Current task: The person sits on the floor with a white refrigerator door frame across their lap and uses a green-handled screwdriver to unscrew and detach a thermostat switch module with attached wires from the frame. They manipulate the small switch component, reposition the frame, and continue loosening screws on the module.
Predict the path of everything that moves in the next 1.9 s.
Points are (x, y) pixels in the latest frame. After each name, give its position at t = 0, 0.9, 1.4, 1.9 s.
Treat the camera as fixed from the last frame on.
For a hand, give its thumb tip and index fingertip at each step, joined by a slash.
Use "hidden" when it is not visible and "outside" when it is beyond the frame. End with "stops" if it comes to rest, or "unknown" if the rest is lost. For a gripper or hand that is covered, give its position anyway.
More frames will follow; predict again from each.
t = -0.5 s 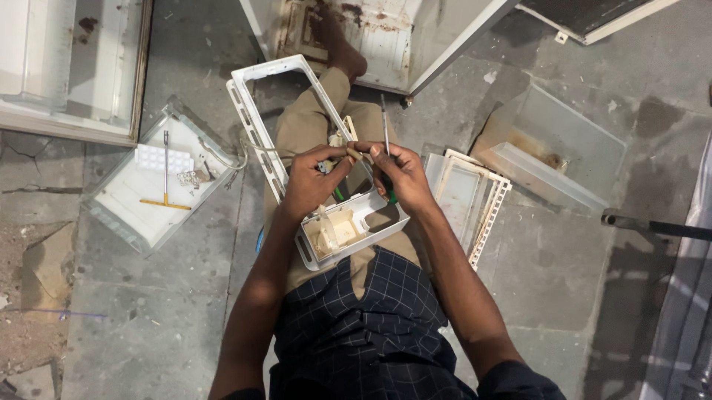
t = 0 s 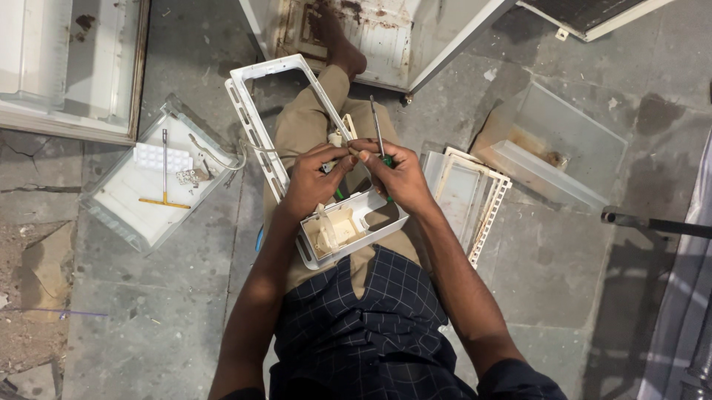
small thermostat switch with wire: (328, 166) (300, 151) (324, 164) (330, 168)
left hand: (354, 162)/(354, 152) (322, 136)/(327, 138) (350, 163)/(354, 159) (349, 173)/(342, 169)
right hand: (362, 156)/(352, 147) (364, 156)/(358, 135) (365, 151)/(362, 161) (375, 141)/(365, 156)

